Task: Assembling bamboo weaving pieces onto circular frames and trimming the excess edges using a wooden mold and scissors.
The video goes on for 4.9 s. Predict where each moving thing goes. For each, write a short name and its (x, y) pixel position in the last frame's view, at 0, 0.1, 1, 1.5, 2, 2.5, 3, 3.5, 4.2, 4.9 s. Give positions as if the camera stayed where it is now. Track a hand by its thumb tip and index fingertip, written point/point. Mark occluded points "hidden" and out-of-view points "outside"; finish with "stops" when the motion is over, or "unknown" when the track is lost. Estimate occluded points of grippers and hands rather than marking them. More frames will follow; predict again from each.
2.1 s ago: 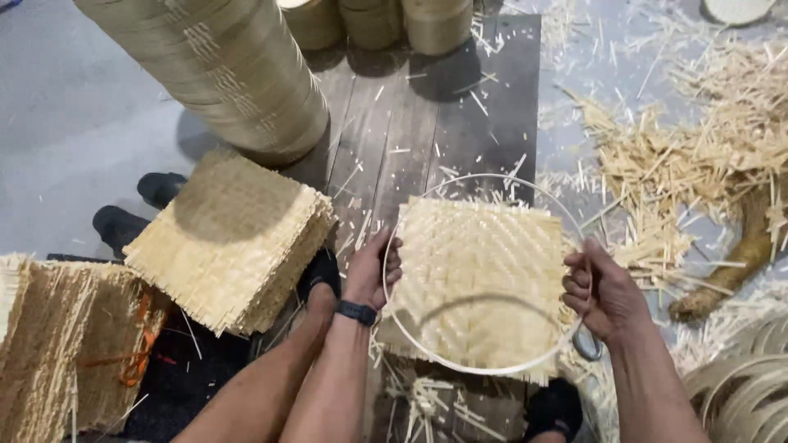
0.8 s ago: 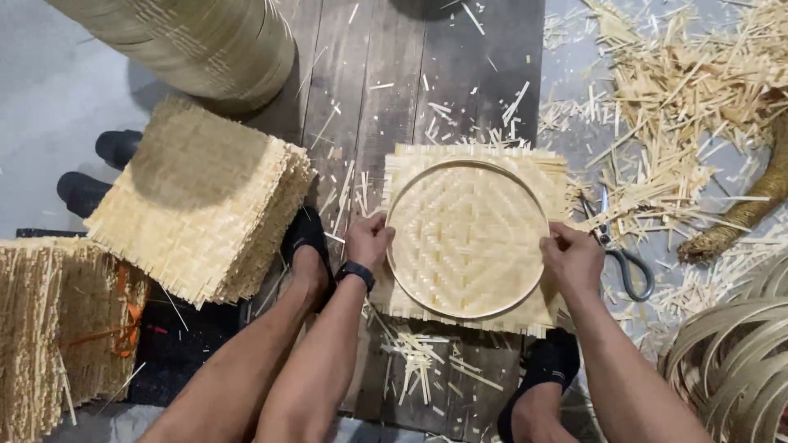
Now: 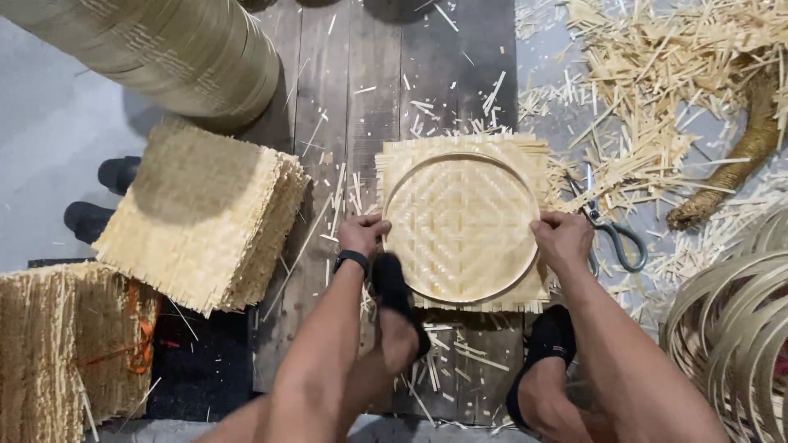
thin bamboo hoop: (461, 228) (460, 232) (479, 226) (460, 238) (462, 249) (459, 245) (450, 236) (451, 228) (472, 266) (461, 256)
woven bamboo mat: (463, 224) (463, 224) (473, 208) (456, 224) (462, 243) (459, 243) (450, 236) (451, 228) (475, 265) (465, 258)
large metal scissors: (601, 226) (601, 226) (601, 226) (601, 226) (601, 226) (601, 226) (601, 226) (601, 226) (601, 226) (589, 277)
left hand: (387, 226)/(380, 219) (388, 227)/(382, 221) (453, 141)/(456, 137) (449, 150)/(445, 158) (456, 161)/(444, 176) (413, 171)/(404, 194) (352, 198)/(350, 203) (371, 204)/(375, 219) (393, 210)/(402, 216) (509, 263)/(488, 219)
right hand: (534, 223)/(540, 215) (534, 225)/(540, 218) (430, 283)/(427, 243) (464, 157)/(464, 158) (510, 173)/(511, 199) (511, 176)/(510, 209) (612, 190)/(619, 198) (529, 250)/(537, 243) (569, 254)/(546, 250) (590, 298)/(597, 285)

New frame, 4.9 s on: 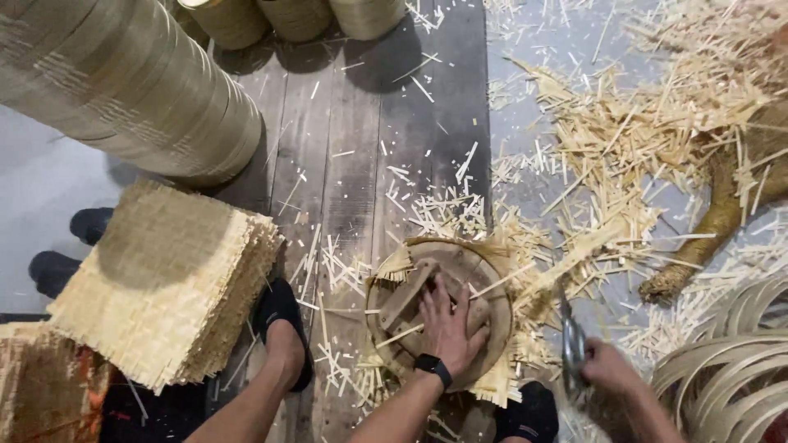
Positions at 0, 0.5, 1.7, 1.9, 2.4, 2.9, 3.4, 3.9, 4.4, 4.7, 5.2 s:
thin bamboo hoop: (440, 315) (437, 307) (427, 298) (434, 305) (435, 319) (433, 313) (433, 322) (429, 327) stops
woven bamboo mat: (443, 317) (440, 310) (428, 301) (434, 307) (435, 320) (432, 314) (430, 321) (427, 325) (424, 323) (425, 317) (424, 323)
round wooden mold: (440, 315) (437, 307) (429, 298) (436, 305) (435, 319) (435, 314) (434, 323) (431, 327) (428, 326) (427, 318) (425, 325)
large metal scissors: (571, 341) (593, 345) (520, 287) (525, 307) (518, 301) (512, 292) (519, 302) (529, 305) (534, 313) (492, 277) (507, 306)
left hand: (484, 329)/(463, 282) (490, 326)/(467, 280) (455, 342)/(436, 295) (487, 326)/(432, 289) (486, 316)/(431, 286) (486, 335)/(439, 289) (478, 363)/(446, 300) (442, 364)/(452, 316) (437, 356)/(440, 312) (475, 337)/(433, 284) (459, 368)/(449, 296)
right hand: (572, 365)/(580, 351) (563, 358)/(574, 370) (524, 315)/(539, 298) (529, 336)/(540, 319) (521, 314)/(543, 299) (515, 312)/(546, 299) (522, 310)/(546, 297) (536, 312)/(544, 299) (535, 319)/(556, 312) (507, 303)/(530, 291) (519, 306)/(537, 296)

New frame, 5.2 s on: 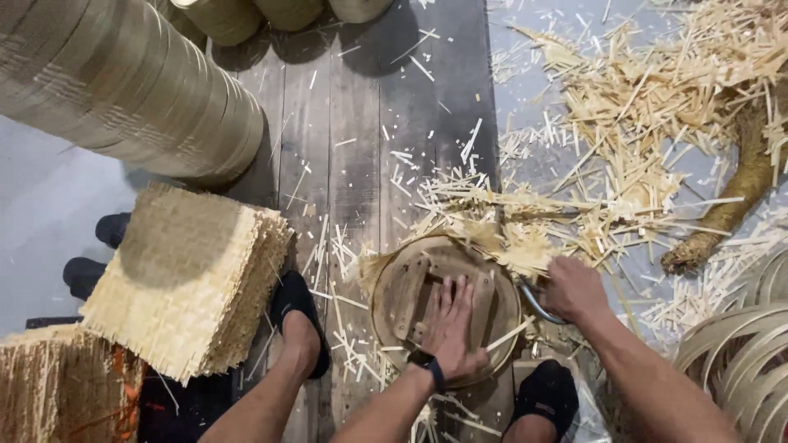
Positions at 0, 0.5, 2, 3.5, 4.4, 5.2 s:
thin bamboo hoop: (446, 310) (441, 310) (444, 311) (434, 317) (438, 326) (441, 325)
round wooden mold: (445, 310) (441, 310) (445, 311) (434, 317) (442, 326) (441, 325)
large metal scissors: (529, 288) (531, 278) (540, 289) (527, 283) (599, 291) (599, 291)
left hand: (481, 352)/(467, 281) (463, 370)/(472, 301) (490, 355)/(463, 299) (464, 346)/(441, 290) (473, 254)/(469, 250) (390, 267)/(386, 268)
right hand: (542, 287)/(561, 277) (542, 290)/(556, 280) (552, 304)/(568, 295) (536, 299)/(550, 283) (532, 318)/(544, 309) (506, 351)/(510, 353)

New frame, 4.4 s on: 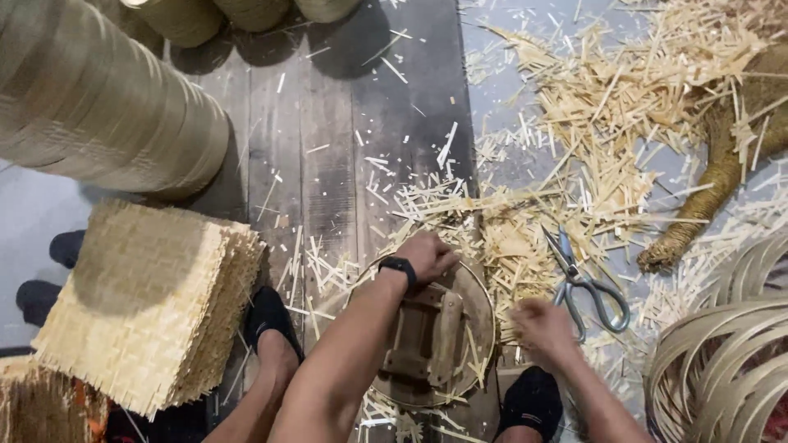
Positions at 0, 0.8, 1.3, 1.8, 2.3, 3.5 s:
thin bamboo hoop: (421, 330) (425, 326) (428, 321) (434, 302) (424, 285) (399, 284)
round wooden mold: (425, 330) (424, 329) (421, 331) (424, 319) (415, 300) (440, 326)
left hand: (453, 254)/(449, 250) (370, 269)/(367, 270) (360, 343)/(360, 343) (401, 363)/(395, 364) (379, 332)/(363, 317) (318, 239)/(321, 242)
right hand: (515, 314)/(526, 304) (490, 349)/(495, 350) (491, 351)/(495, 352) (499, 335)/(505, 337) (539, 277)/(537, 280) (518, 319)/(488, 323)

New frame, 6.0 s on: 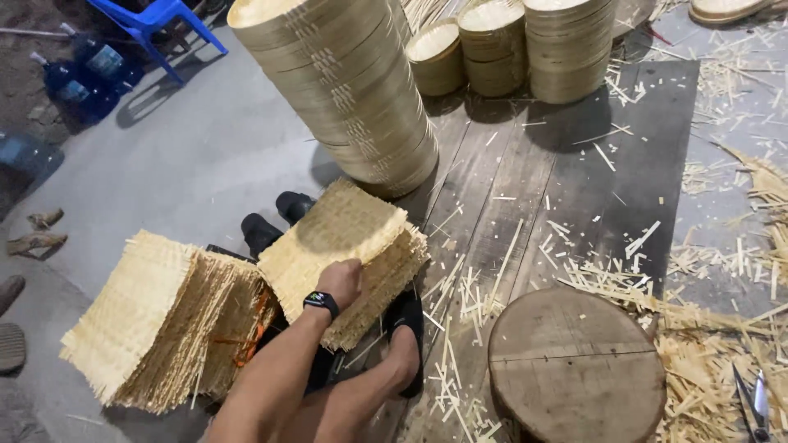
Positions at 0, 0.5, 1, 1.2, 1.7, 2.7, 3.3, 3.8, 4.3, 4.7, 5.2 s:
woven bamboo mat: (332, 249) (340, 252) (402, 227) (570, 327) (556, 345) (559, 338) (570, 325) (560, 342) stops
thin bamboo hoop: hidden hidden hidden hidden hidden hidden hidden outside outside (595, 328) (593, 356)
left hand: (362, 277)/(356, 281) (373, 283)/(361, 280) (420, 285)/(408, 256) (518, 409)/(534, 393) (478, 321)/(463, 322) (481, 330)/(464, 313) (544, 386)/(542, 325) (529, 377)/(527, 318) (569, 292)/(572, 295) (481, 262)/(497, 271) (488, 274)/(487, 290)

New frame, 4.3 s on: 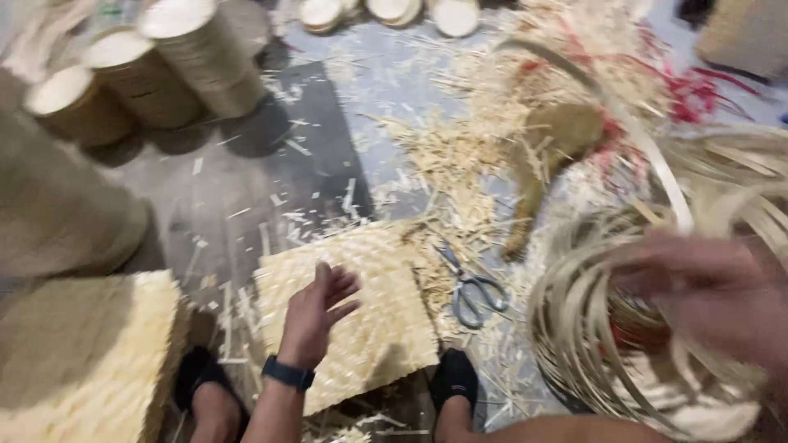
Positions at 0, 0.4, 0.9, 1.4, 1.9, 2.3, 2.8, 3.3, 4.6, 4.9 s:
thin bamboo hoop: (603, 160) (364, 282) (373, 305) (360, 305) (365, 314) (371, 321) (366, 305) (364, 312) stops
left hand: (324, 270)/(338, 268) (248, 291)/(268, 289) (266, 296)/(273, 310) (289, 324)/(284, 316) (296, 342)/(291, 328) (305, 348)/(297, 339) (301, 341)/(298, 334) (325, 266)/(318, 252) (339, 243)/(331, 268) (327, 255)/(316, 276)
right hand: (662, 308)/(637, 280) (425, 248)/(422, 222) (426, 216)/(438, 242) (421, 274)/(425, 266) (423, 289)/(430, 282) (424, 289)/(431, 281) (426, 284)/(430, 280) (349, 378)/(346, 334) (378, 240)/(388, 255) (380, 243)/(394, 258)

